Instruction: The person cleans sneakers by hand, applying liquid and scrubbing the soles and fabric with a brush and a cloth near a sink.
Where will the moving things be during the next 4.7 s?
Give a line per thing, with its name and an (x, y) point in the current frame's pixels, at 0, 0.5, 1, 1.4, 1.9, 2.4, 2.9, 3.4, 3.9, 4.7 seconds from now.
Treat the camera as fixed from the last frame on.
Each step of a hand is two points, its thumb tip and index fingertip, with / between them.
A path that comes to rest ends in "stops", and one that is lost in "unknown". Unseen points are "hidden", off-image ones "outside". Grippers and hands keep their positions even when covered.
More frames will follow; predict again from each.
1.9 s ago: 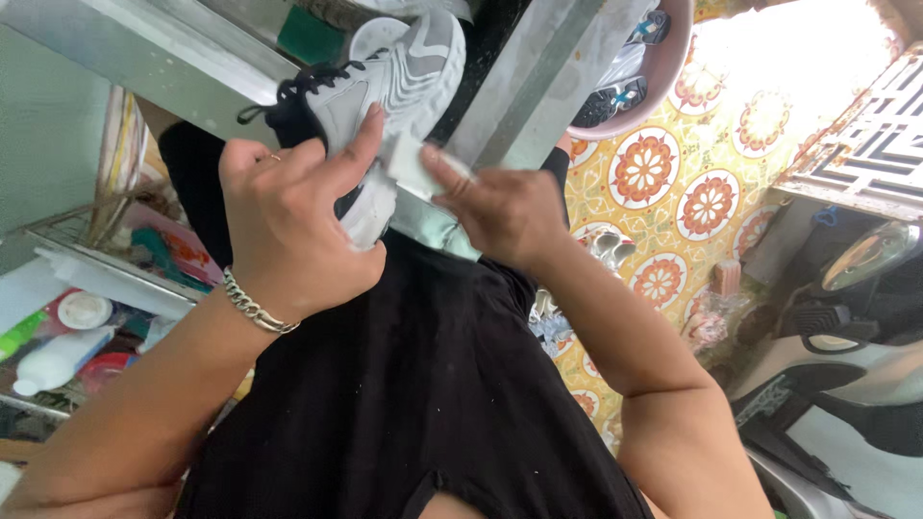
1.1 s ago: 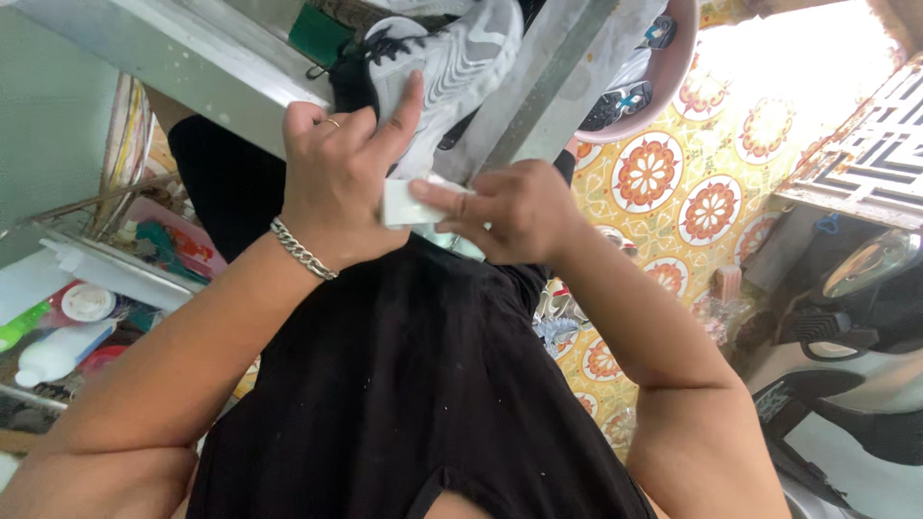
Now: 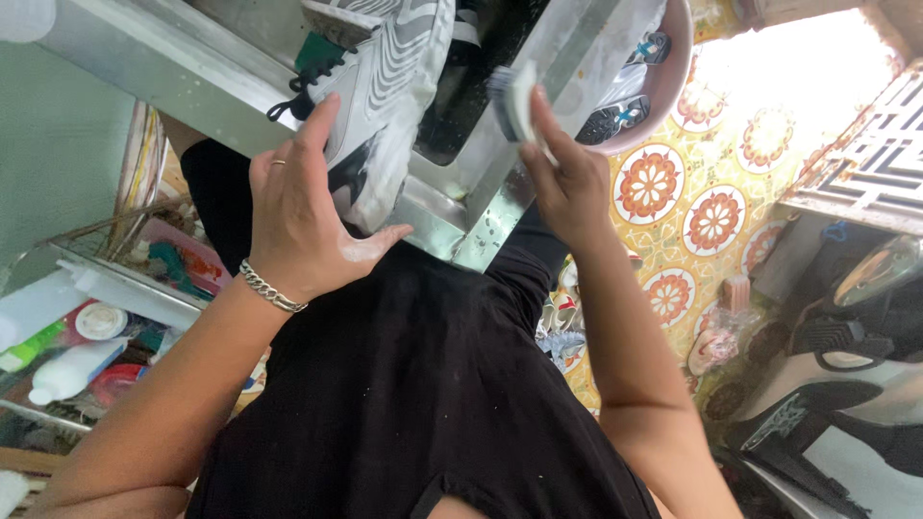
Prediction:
grey and white sneaker with black laces: (375, 101) (407, 98) (417, 97) (420, 112) (416, 107) (416, 103) (409, 96) (377, 112) (363, 117) (353, 152)
white scrub brush: (513, 102) (461, 190) (430, 236) (472, 172) (465, 182) (447, 201) (418, 241) (484, 114) (495, 188) (506, 195)
left hand: (401, 233)/(328, 108) (422, 209)/(419, 114) (463, 229)/(443, 119) (433, 229)/(443, 126) (435, 220)/(440, 119) (433, 238)/(437, 134) (443, 223)/(424, 128) (410, 234)/(375, 125) (402, 241)/(356, 214) (447, 229)/(414, 192)
right hand: (523, 150)/(541, 101) (480, 193)/(481, 175) (459, 195)/(473, 196) (491, 136)/(498, 146) (481, 146)/(489, 142) (471, 173)/(471, 164) (446, 207)/(460, 203) (520, 94)/(527, 112) (496, 221)/(508, 178) (484, 236)/(519, 195)

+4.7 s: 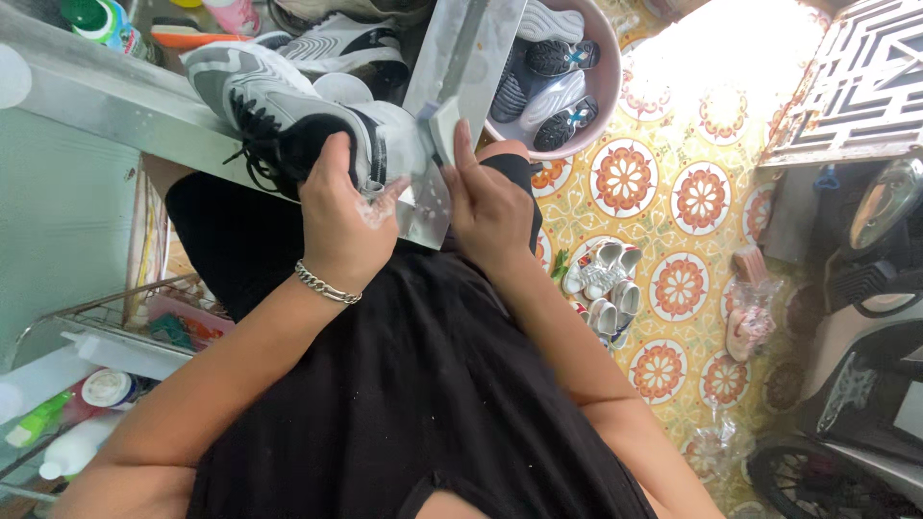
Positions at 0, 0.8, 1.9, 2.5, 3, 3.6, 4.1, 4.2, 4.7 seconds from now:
grey and white sneaker with black laces: (296, 118) (318, 112) (356, 168) (351, 169) (347, 173) (341, 174) (337, 169) (341, 166) (351, 168)
white scrub brush: (443, 133) (454, 139) (429, 90) (408, 123) (407, 101) (386, 144) (420, 97) (412, 111) (392, 158)
left hand: (400, 179)/(358, 144) (372, 187)/(340, 128) (396, 71)/(352, 95) (396, 64)/(361, 91) (393, 69)/(360, 94) (392, 71)/(359, 96) (390, 72)/(364, 99) (391, 76)/(361, 101) (394, 63)/(360, 88)
right hand: (438, 180)/(452, 126) (453, 178)/(455, 153) (442, 137)/(433, 84) (437, 144)/(424, 93) (438, 132)/(412, 89) (425, 148)/(403, 103) (442, 126)/(427, 72) (441, 140)/(423, 91) (423, 177)/(398, 129)

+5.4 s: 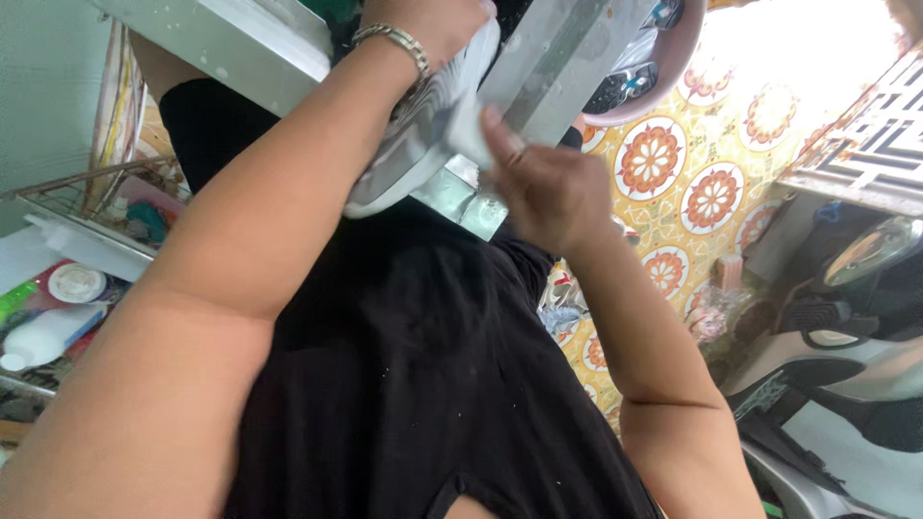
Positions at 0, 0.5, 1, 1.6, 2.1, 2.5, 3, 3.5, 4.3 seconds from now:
grey and white sneaker with black laces: (425, 123) (446, 97) (446, 93) (439, 94) (438, 106) (405, 144) (401, 147) (393, 130) outside
white scrub brush: (467, 130) (418, 192) (482, 142) (490, 123) (478, 145) (491, 130) (510, 91) (473, 106) hidden
left hand: (494, 6)/(463, 4) outside outside outside (507, 1)/(467, 4) (495, 32)/(471, 2) (495, 45)/(440, 59) (473, 17)/(417, 45) outside
right hand: (474, 183)/(472, 119) (458, 222)/(448, 172) (481, 183)/(492, 129) (494, 172)/(497, 114) (498, 183)/(491, 127) (503, 172)/(496, 119) (509, 150)/(512, 87) (502, 151)/(500, 89) outside

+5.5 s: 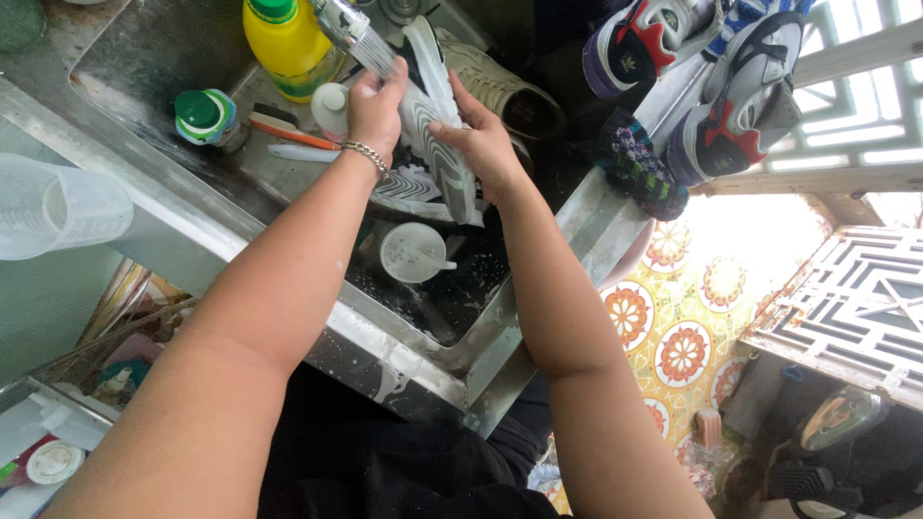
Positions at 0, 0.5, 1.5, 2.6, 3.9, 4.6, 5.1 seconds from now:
grey and white sneaker with black laces: (430, 123) (428, 127) (389, 148) (387, 161) (419, 107) (436, 95) (434, 92)
left hand: (400, 62)/(408, 70) (389, 50)/(402, 69) (392, 166)/(394, 156) (401, 177)/(409, 180) (393, 87)/(402, 102) (433, 84)/(438, 88) (426, 76)/(429, 91)
right hand: (432, 131)/(451, 73) (423, 129)/(449, 78) (417, 104)/(400, 123) (446, 96)/(386, 117) (441, 50)/(431, 62) (472, 48)/(461, 59) (452, 59)/(444, 75)

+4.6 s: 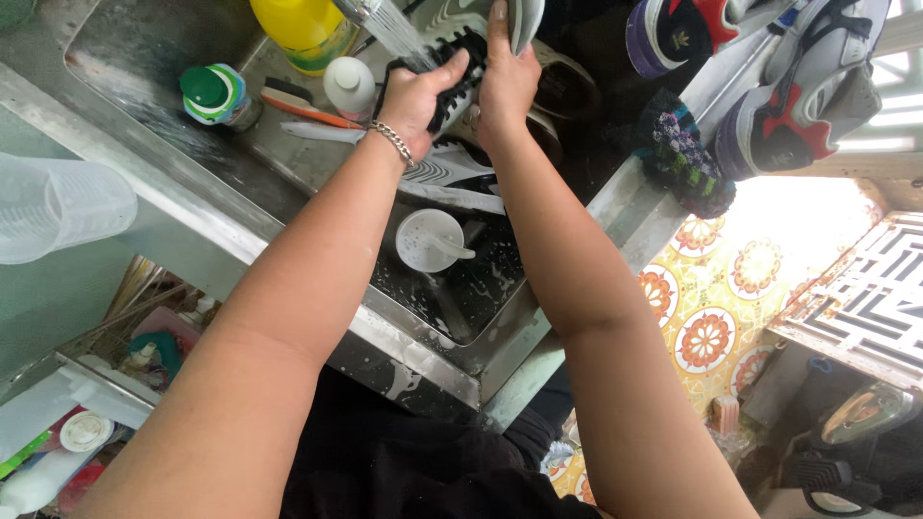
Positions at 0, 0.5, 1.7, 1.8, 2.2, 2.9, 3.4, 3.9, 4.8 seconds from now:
grey and white sneaker with black laces: (459, 65) (456, 61) (446, 57) (454, 50) (449, 42) (474, 48) (463, 48) (437, 116) (433, 154)
left hand: (457, 54)/(460, 56) (449, 44)/(451, 59) (430, 14)/(406, 55) (417, 8)/(409, 44) outside/(402, 11) (470, 65)/(461, 69) (461, 53)/(450, 63) (428, 124)/(415, 139) (431, 78)/(415, 58)
right hand: (501, 12)/(487, 23) (479, 25)/(468, 41) (447, 40)/(436, 60) (434, 44)/(450, 66) (428, 62)/(474, 55) (484, 38)/(451, 49) (474, 52)/(445, 60) (429, 97)/(413, 101) (414, 142)/(412, 154)

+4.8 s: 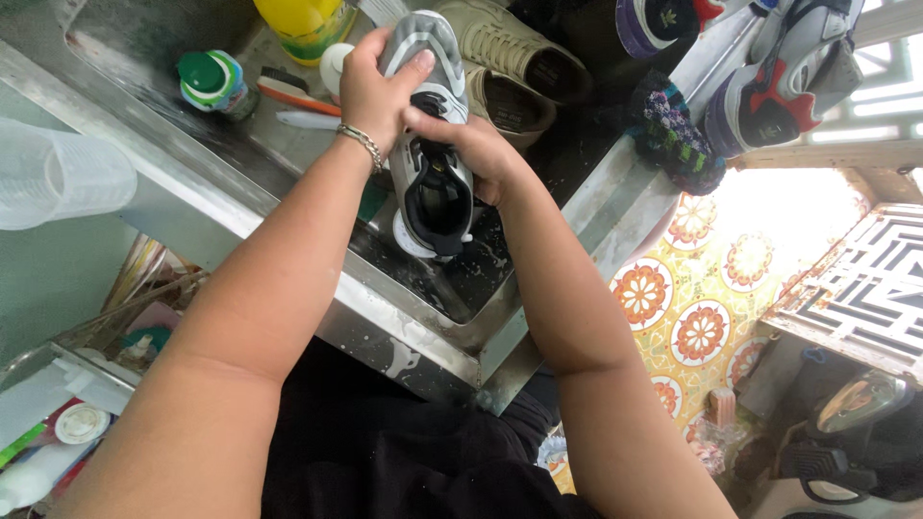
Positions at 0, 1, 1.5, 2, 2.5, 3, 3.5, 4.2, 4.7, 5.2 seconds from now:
grey and white sneaker with black laces: (430, 133) (456, 87) (493, 78) (375, 35) (344, 6) (365, 30) (412, 78) (417, 84) (410, 91) (306, 143)
grey and white sneaker with dark sole: (442, 161) (442, 161) (442, 161) (442, 161) (395, 155) (506, 70) (525, 97) (528, 101) (518, 103) (509, 96)
left hand: (427, 57)/(411, 38) (438, 41)/(449, 43) (457, 59)/(459, 54) outside outside outside outside/(441, 7) (401, 0)/(432, 9) (397, 2)/(427, 22) (250, 49)/(332, 69)
right hand: (411, 116)/(409, 132) (446, 60)/(479, 34) (436, 113)/(511, 44) (415, 193)/(399, 120) (432, 181)/(438, 152) (500, 91)/(513, 69) (541, 90)/(533, 62) (537, 85)/(530, 63) (538, 81)/(531, 58) (532, 54)/(555, 46)

